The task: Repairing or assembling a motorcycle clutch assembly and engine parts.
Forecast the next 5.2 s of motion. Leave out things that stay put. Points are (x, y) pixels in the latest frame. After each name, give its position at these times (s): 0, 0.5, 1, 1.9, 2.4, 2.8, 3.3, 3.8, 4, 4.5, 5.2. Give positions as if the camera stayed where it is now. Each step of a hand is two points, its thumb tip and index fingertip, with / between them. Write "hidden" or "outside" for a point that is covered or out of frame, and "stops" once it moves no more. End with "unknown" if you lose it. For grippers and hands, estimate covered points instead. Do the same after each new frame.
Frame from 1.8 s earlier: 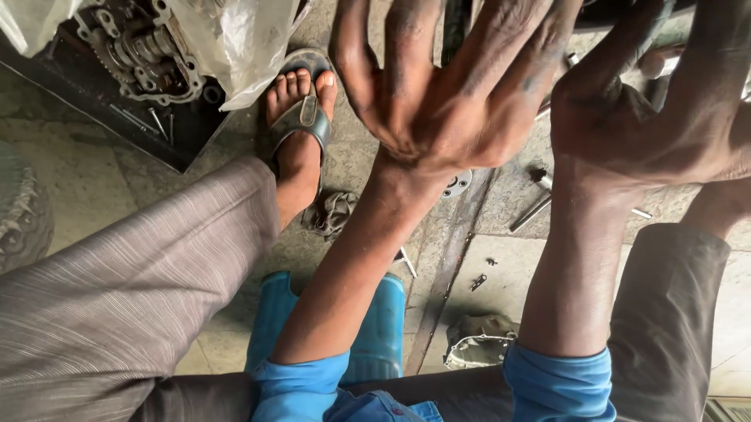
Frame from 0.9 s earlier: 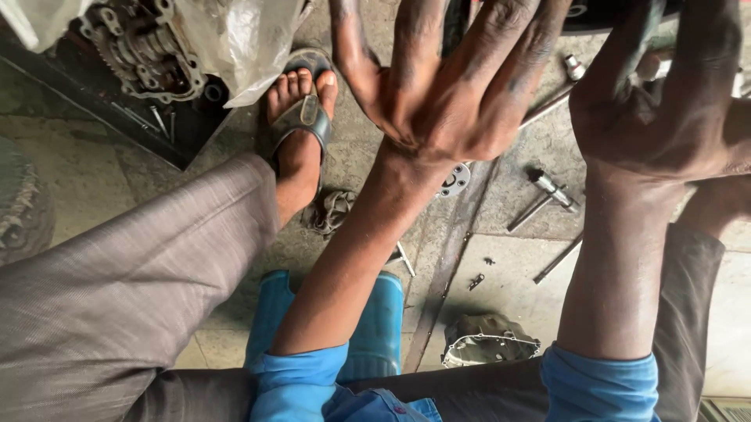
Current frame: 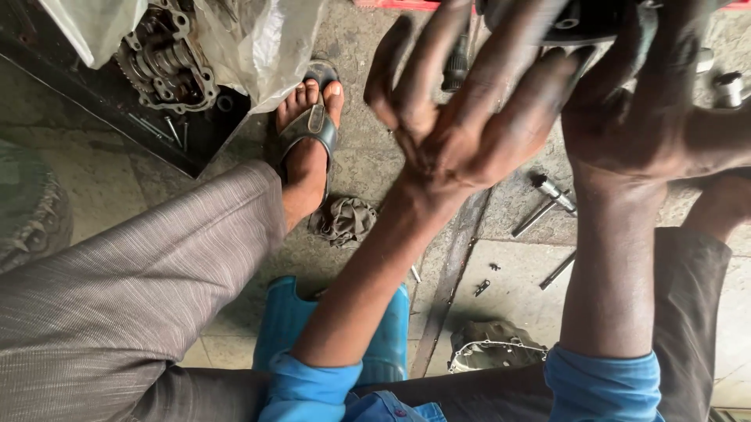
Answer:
steel club hammer: hidden hidden hidden (624, 111) (645, 152) (602, 166) (594, 206) (611, 168) (603, 222) (646, 271) (663, 235)
round clutch assembly with ring gear: (577, 18) (577, 16) (582, 19) (576, 23) (584, 38) (600, 38) (597, 41) (622, 37) (622, 37) (606, 44) (630, 53)
left hand: (568, 74)/(562, 32) (544, 46)/(545, 0) (556, 62)/(555, 11) (545, 67)/(516, 42) (555, 71)/(527, 35) (539, 86)/(527, 53) (521, 90)/(525, 67) (530, 95)/(536, 68) (540, 91)/(545, 60) (552, 81)/(556, 45) (568, 94)/(562, 66)
right hand: (573, 83)/(578, 77) (618, 37)/(659, 12) (623, 51)/(670, 19) (597, 161)/(652, 129) (603, 150)/(614, 148) (506, 170)/(515, 154) (529, 179)/(524, 145) (524, 165)/(526, 140) (526, 163)/(529, 141) (561, 168)/(560, 161) (574, 151)/(602, 136)

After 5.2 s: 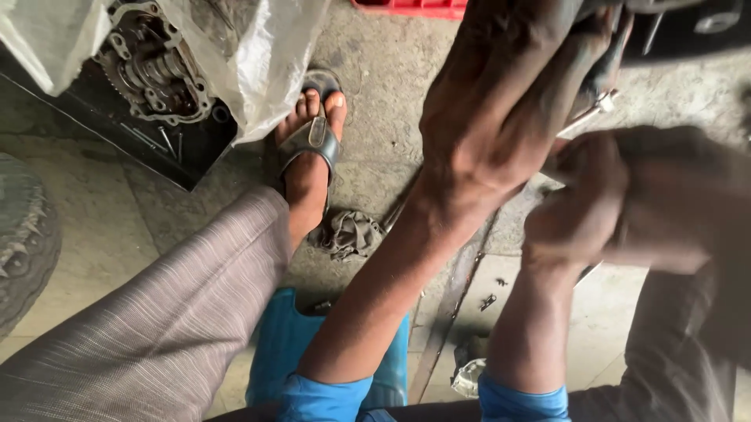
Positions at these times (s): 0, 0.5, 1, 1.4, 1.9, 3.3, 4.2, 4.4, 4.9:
steel club hammer: (698, 229) (695, 251) (611, 190) (613, 247) (615, 199) (539, 183) (535, 128) (559, 202) (492, 252)
round clutch assembly with ring gear: (663, 23) (678, 22) (640, 29) (631, 12) outside outside outside outside outside
left hand: (589, 74)/(585, 40) (586, 81)/(583, 36) (504, 54)/outside (506, 57)/outside (472, 36)/outside (501, 51)/outside (486, 6)/outside (516, 11)/outside (548, 44)/outside
right hand: (594, 138)/(627, 121) (556, 165)/(591, 160) (494, 161)/(485, 164) (507, 141)/(520, 150) (476, 156)/(474, 147) (468, 148)/(464, 145) (466, 141)/(464, 132) (493, 170)/(497, 171) (458, 167)/(473, 174)

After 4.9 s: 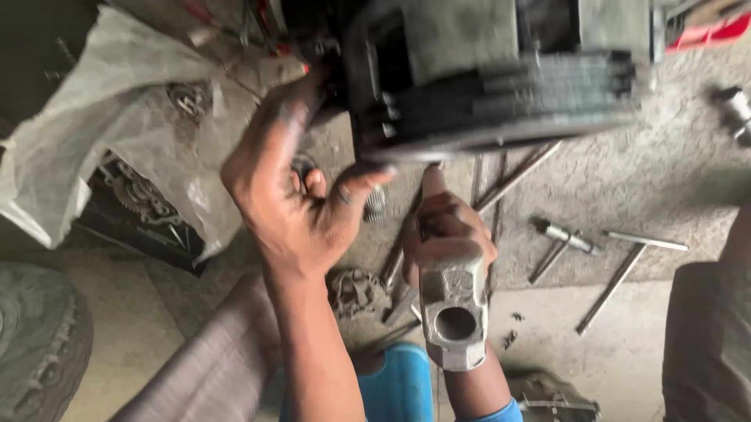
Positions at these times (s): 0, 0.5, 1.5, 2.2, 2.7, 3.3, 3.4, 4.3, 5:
steel club hammer: (452, 299) (453, 228) (590, 322) (601, 296) (491, 334) (566, 345) (567, 303) (543, 312) (611, 320)
round clutch assembly with ring gear: (493, 70) (525, 61) (489, 97) (428, 82) (428, 92) (442, 85) (435, 92) (441, 82) (461, 85)
left hand: (400, 165)/(321, 71) (397, 156)/(304, 46) (419, 186)/(363, 92) (405, 204)/(331, 77) (403, 160)/(336, 74) (403, 159)/(344, 69) (399, 166)/(343, 85) (400, 163)/(376, 122) (409, 159)/(396, 132)
right hand: (414, 219)/(425, 227) (427, 194)/(435, 195) (472, 213)/(473, 218) (503, 235)/(507, 222) (414, 283)/(441, 221) (471, 277)/(472, 272) (481, 271)/(472, 280) (459, 283)/(460, 290) (494, 264)/(532, 246)

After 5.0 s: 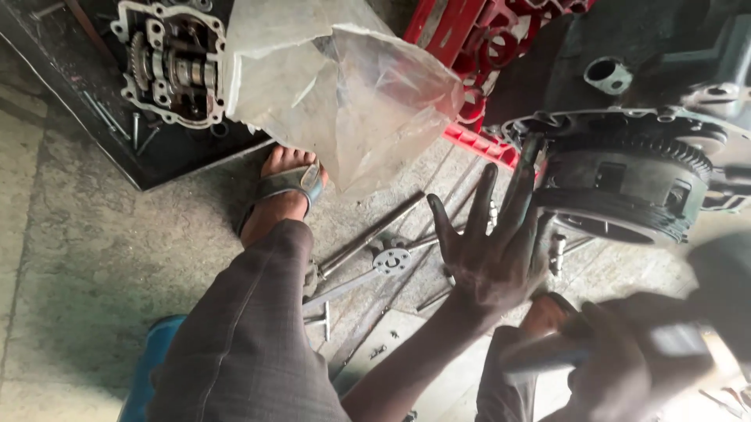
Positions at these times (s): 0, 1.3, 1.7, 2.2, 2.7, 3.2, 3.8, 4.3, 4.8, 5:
steel club hammer: (675, 334) (662, 322) hidden hidden hidden hidden hidden hidden outside hidden
round clutch assembly with ring gear: (622, 190) (620, 197) (621, 196) (627, 211) (619, 194) (617, 184) (620, 182) (604, 176) (604, 171) (610, 179)
left hand: (547, 215)/(536, 193) (549, 211)/(545, 195) (560, 229)/(540, 141) (568, 249)/(565, 109) (559, 232)/(569, 119) (553, 224)/(559, 127) (573, 238)/(586, 183) (570, 222)/(611, 206) (541, 206)/(559, 202) (531, 205)/(531, 196)
right hand: (589, 298)/(602, 291) (602, 313)/(603, 309) (548, 291)/(575, 292) (523, 274)/(519, 275) (562, 277)/(572, 271) (549, 265)/(537, 261) (557, 276)/(587, 275) (568, 302)/(578, 306) (596, 291)/(605, 297) (580, 285)/(578, 292)

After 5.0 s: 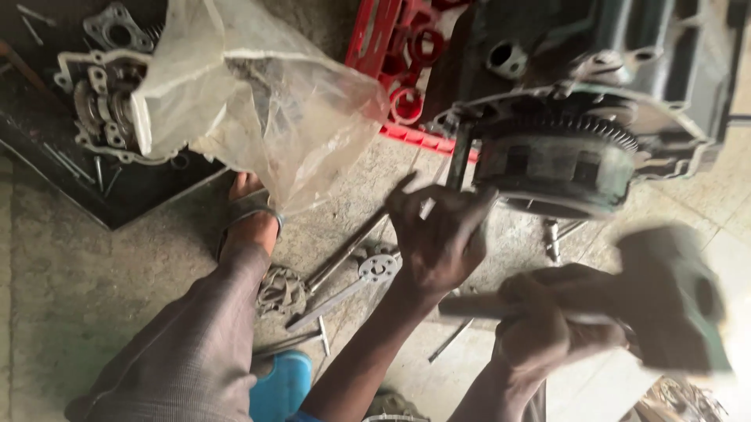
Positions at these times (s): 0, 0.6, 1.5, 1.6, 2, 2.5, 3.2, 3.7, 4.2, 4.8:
steel club hammer: hidden (620, 299) (533, 296) (533, 294) (532, 265) stops
round clutch assembly with ring gear: (557, 168) (562, 165) (599, 258) (596, 254) (566, 239) (549, 240) (549, 222) (551, 201) (545, 180) (540, 182)
left hand: (489, 200)/(484, 192) (498, 198)/(463, 192) (600, 272)/(615, 195) (599, 268)/(612, 191) (555, 235)/(570, 202) (519, 248)/(566, 206) (482, 238)/(522, 186) (470, 209)/(498, 166) (496, 215)/(509, 194) (512, 238)/(511, 187)
right hand: (544, 279)/(540, 286) (540, 268)/(545, 269) (504, 274)/(511, 282) (500, 267)/(512, 277) (509, 272)/(534, 284) (550, 269)/(596, 267) (569, 255)/(558, 250) (530, 233)/(523, 228) (562, 227)/(562, 214) (567, 241)/(593, 228)

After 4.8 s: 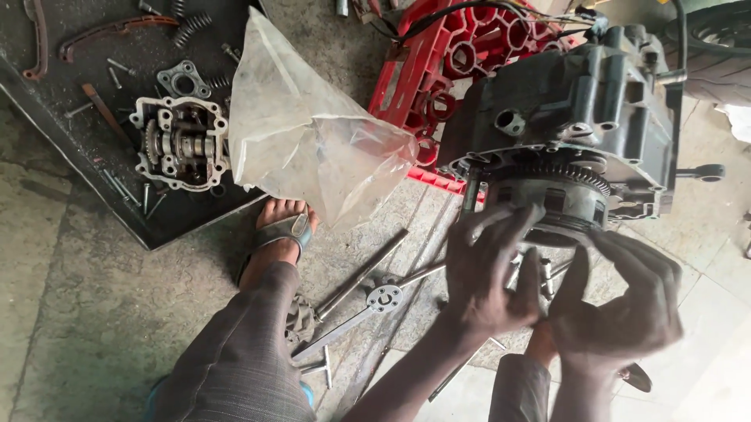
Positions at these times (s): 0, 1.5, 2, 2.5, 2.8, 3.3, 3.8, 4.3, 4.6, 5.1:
round clutch assembly with ring gear: (548, 205) (542, 206) (542, 206) (542, 206) (542, 206) (542, 206) (542, 206) (576, 195) (557, 186) (580, 178)
left hand: (528, 248)/(532, 205) (531, 247)/(477, 109) (475, 214)/(506, 116) (492, 249)/(491, 118) (499, 232)/(484, 119) (494, 234)/(476, 132) (472, 233)/(457, 115) (495, 226)/(489, 153) (511, 219)/(491, 136) (534, 195)/(523, 141)
right hand: (570, 250)/(589, 238) (609, 304)/(638, 298) (549, 320)/(579, 326) (541, 316)/(578, 336) (559, 282)/(612, 315) (549, 231)/(609, 274) (536, 255)/(575, 273) (510, 227)/(601, 214) (495, 219)/(593, 208) (549, 214)/(608, 216)

